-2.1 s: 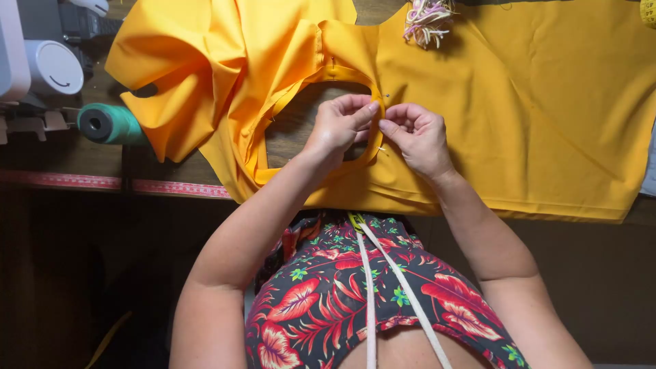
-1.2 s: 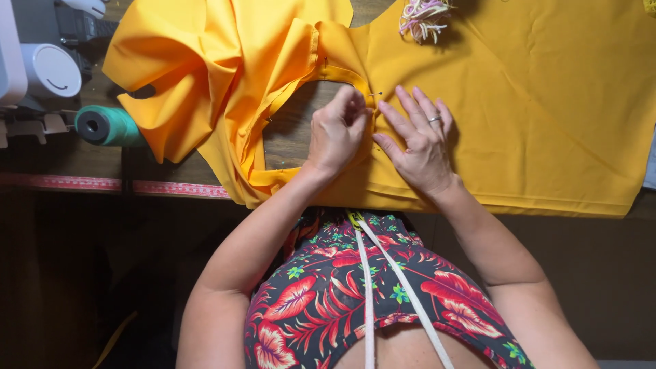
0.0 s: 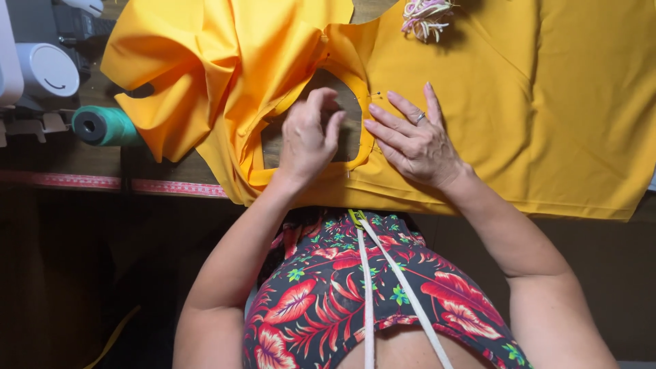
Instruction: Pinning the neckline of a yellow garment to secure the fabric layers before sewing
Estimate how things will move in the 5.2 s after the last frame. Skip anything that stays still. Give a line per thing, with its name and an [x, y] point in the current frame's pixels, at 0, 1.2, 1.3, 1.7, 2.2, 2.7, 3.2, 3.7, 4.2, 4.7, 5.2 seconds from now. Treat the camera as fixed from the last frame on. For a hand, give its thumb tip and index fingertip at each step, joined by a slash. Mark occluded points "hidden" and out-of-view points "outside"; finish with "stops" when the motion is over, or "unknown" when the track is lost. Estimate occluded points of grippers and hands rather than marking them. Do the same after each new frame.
yellow garment: [398, 90] [397, 91] [398, 92] [396, 147] [388, 120] [387, 112] stops
left hand: [343, 115]/[335, 94] [362, 127]/[345, 106] [363, 127]/[351, 112] [368, 133]/[351, 116] [367, 136]/[338, 112] [369, 133]/[344, 110] [365, 128]/[364, 133] [369, 141]/[357, 156] [367, 146]/[345, 162] [375, 151]/[348, 166] [370, 157]/[345, 167]
right hand: [377, 140]/[363, 123] [373, 125]/[381, 119] [373, 122]/[384, 118] [376, 101]/[361, 101] [351, 103]/[348, 111] [355, 105]/[353, 115] [362, 97]/[361, 108] [366, 104]/[372, 107] [358, 97]/[366, 104] [369, 95]/[375, 99] [354, 95]/[365, 89]

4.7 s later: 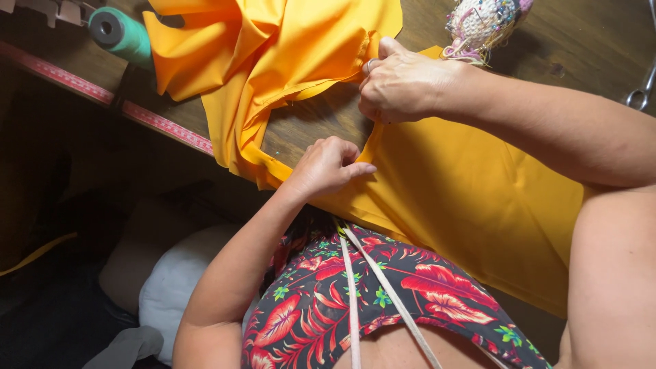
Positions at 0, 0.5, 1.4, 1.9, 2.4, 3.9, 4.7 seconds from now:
yellow garment: [400, 135] [397, 135] [405, 117] [412, 121] [411, 129] [402, 133] [407, 129]
left hand: [374, 168]/[344, 172] [367, 171]/[340, 172] [367, 142]/[374, 135] [367, 136]/[350, 121] [362, 144]/[370, 141] [369, 152]/[371, 129] [370, 153]/[372, 130]
right hand: [388, 114]/[392, 120] [374, 109]/[387, 107] [379, 146]/[374, 150] [374, 146]/[381, 144] [492, 58]/[501, 51] unknown

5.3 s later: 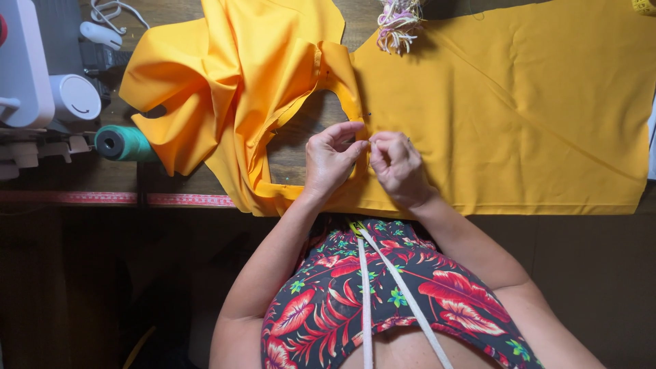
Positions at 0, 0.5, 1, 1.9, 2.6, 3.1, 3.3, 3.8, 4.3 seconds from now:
yellow garment: [390, 108] [386, 104] [387, 105] [387, 105] [403, 104] [393, 98] [390, 103] [386, 106] [383, 108]
white-headed sewing pin: [371, 142] [371, 138] [384, 113] stops
left hand: [367, 142]/[362, 122] [363, 140]/[355, 114] [356, 140]/[337, 117] [358, 140]/[340, 120] [335, 100]/[326, 49] [368, 143]/[367, 85] [373, 141]/[370, 93] [382, 171]/[372, 135] [385, 149]/[365, 86]
right hand: [374, 142]/[378, 147] [380, 135]/[382, 136] [383, 136]/[382, 139] [376, 135]/[377, 140] [439, 97]/[461, 49] [401, 124]/[405, 68] [393, 126]/[388, 77] [385, 118]/[375, 76] [381, 139]/[378, 90]

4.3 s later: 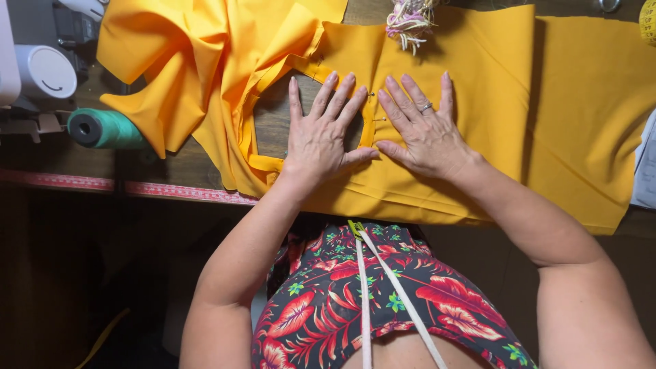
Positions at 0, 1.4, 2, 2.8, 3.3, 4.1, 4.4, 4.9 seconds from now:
yellow garment: [381, 113] [385, 90] [390, 83] [387, 83] [384, 83] [381, 78] [373, 71] [377, 71]
dark-headed sewing pin: [373, 94] [373, 94] [373, 94] [373, 94] [373, 94] hidden hidden [360, 98]
left hand: [379, 155]/[364, 88] [361, 133]/[351, 77] [342, 81]/[340, 82] [331, 78]/[335, 75] [320, 72]/[328, 77] [327, 84]/[327, 82] stops
right hand: [376, 145]/[378, 94] [376, 115]/[375, 112] [364, 109]/[368, 114] [364, 112]/[368, 116] [360, 104]/[365, 113] [365, 98]/[367, 101] [363, 96]/[363, 94] [365, 99]/[368, 95]

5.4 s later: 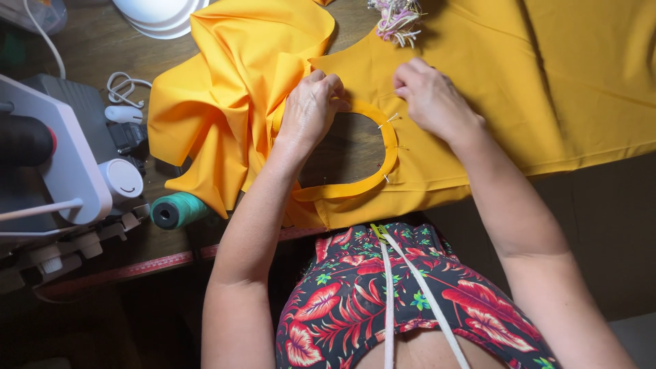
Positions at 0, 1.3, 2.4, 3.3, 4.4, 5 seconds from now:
yellow garment: [381, 84] [391, 98] [395, 105] [395, 99] [385, 99] [362, 91]
left hand: [345, 107]/[339, 97] [371, 156]/[358, 100] [382, 144]/[372, 95] [379, 103]/[365, 62] [368, 139]/[360, 104] [355, 136]/[351, 107]
right hand: [397, 92]/[398, 94] [380, 163]/[387, 158] [394, 169]/[387, 150] [395, 168]/[390, 155] [391, 174]/[398, 171] [386, 101]/[386, 101]

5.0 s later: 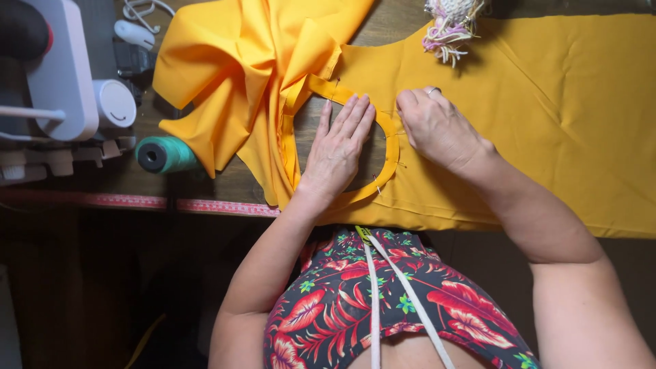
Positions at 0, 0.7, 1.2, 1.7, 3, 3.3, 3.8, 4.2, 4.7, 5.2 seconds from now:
dark-headed sewing pin: hidden hidden [397, 113] [394, 117] [398, 121] [393, 128] [391, 128] [390, 131] [390, 128] [391, 125]
left hand: [366, 137]/[372, 107] [373, 112]/[362, 109] [382, 114]/[382, 116] [386, 119]/[379, 115] [391, 134]/[382, 125] [393, 138]/[382, 125] [390, 136]/[391, 132] [389, 138]/[384, 133] [386, 131]/[383, 129] [384, 126]/[383, 124]
right hand: [406, 112]/[407, 112] [403, 110]/[409, 107] [404, 113]/[406, 110] [400, 114]/[402, 112] [405, 124]/[399, 123] [398, 129]/[397, 130] [394, 125]/[394, 128] [395, 129]/[396, 130] [396, 127]/[395, 128] [394, 126]/[392, 125]

